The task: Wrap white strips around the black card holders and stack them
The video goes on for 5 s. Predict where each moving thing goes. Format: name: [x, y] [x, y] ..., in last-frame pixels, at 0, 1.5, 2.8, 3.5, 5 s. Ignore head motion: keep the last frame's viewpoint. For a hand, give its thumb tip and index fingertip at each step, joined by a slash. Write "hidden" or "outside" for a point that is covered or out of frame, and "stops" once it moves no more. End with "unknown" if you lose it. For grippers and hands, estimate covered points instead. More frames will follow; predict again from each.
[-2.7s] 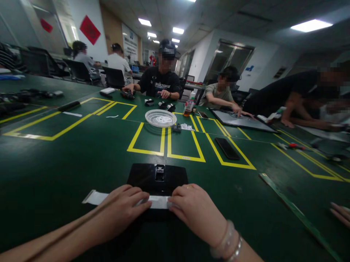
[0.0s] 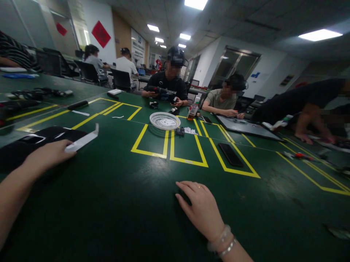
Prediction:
black glossy holder base: [38, 145] [94, 143] [148, 181] [147, 183] [52, 142]
white flat ribbon strip: [70, 148] [215, 164] [139, 193] [138, 193] [75, 147]
left hand: [78, 148]/[72, 144] [101, 154]/[95, 137] [143, 213]/[154, 198] [139, 206]/[153, 176] [83, 146]/[79, 140]
right hand: [180, 194]/[176, 184] [207, 168]/[209, 169] [163, 211]/[157, 197] [165, 213]/[161, 201] [171, 203]/[166, 199]

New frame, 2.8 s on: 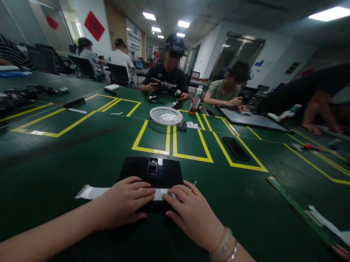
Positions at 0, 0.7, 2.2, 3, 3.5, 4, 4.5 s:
black glossy holder base: [150, 182] [150, 184] [44, 143] [44, 143] [59, 142] [70, 141] [152, 183]
white flat ribbon strip: [142, 194] [141, 193] [72, 147] [176, 154] [225, 160] [222, 160] [223, 148]
left hand: [147, 214]/[158, 198] [142, 207]/[156, 175] [81, 145]/[76, 139] [109, 154]/[107, 139] unknown
right hand: [168, 212]/[161, 197] [170, 215]/[165, 202] [176, 203]/[171, 199] [195, 178]/[194, 166] [220, 163]/[217, 165] [220, 162]/[215, 160] [213, 166]/[210, 158]

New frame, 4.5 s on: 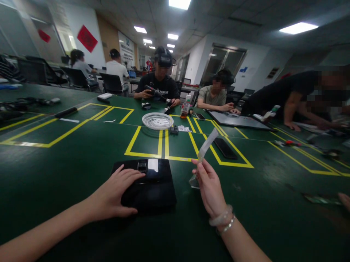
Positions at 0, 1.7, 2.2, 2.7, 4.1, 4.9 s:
black glossy holder base: [142, 184] [78, 144] [38, 149] [33, 152] hidden [141, 185]
white flat ribbon strip: [206, 147] [73, 155] [37, 158] [55, 156] [198, 164] [196, 159]
left hand: [133, 208]/[144, 175] [89, 155]/[86, 143] [59, 153]/[41, 150] [66, 153]/[59, 147] unknown
right hand: [198, 163]/[196, 157] [170, 193]/[164, 188] [171, 195]/[176, 203] [174, 193]/[169, 193] [197, 166]/[196, 166] [197, 165]/[195, 160]

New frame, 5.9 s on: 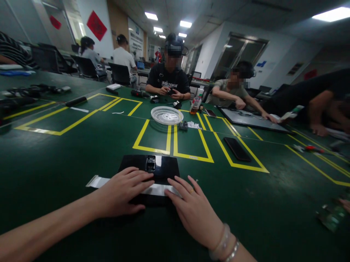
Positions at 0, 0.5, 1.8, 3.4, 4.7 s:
black glossy holder base: [149, 179] [145, 176] [44, 141] hidden [162, 181]
white flat ribbon strip: [147, 188] [141, 183] [78, 146] [186, 142] [157, 190]
left hand: [142, 204]/[155, 183] [140, 195]/[149, 168] [92, 144]/[87, 139] unknown
right hand: [180, 201]/[164, 191] [183, 197]/[168, 186] [187, 193]/[184, 194] [210, 166]/[208, 161] [176, 206]/[171, 198]

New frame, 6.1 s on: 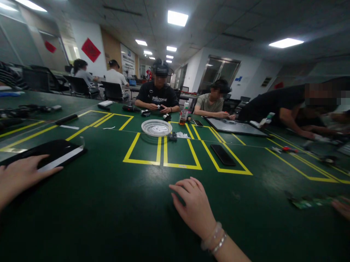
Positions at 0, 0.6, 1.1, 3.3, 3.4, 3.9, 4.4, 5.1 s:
black glossy holder base: hidden [43, 158] [43, 158] [133, 191] [134, 192] [129, 193] stops
white flat ribbon strip: hidden hidden hidden [194, 163] [193, 163] [186, 155] [126, 187] [125, 198]
right hand: [176, 193]/[169, 187] [176, 194]/[168, 188] [174, 196]/[167, 189] [196, 170]/[195, 165] [195, 170]/[194, 165] [184, 178]/[183, 166] [165, 198]/[152, 189] [165, 200]/[153, 194]

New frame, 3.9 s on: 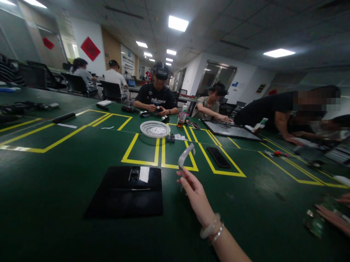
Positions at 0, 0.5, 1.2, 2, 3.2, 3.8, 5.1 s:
black glossy holder base: [130, 191] [130, 191] [129, 189] [131, 189] hidden [32, 156] [58, 155]
white flat ribbon strip: [184, 156] [125, 186] [123, 196] [124, 198] hidden [64, 159] [193, 172]
right hand: [181, 177]/[180, 166] [163, 196]/[150, 188] [162, 199]/[151, 192] [147, 218]/[146, 196] [171, 194]/[165, 181] [170, 194]/[164, 182] [194, 174]/[191, 171]

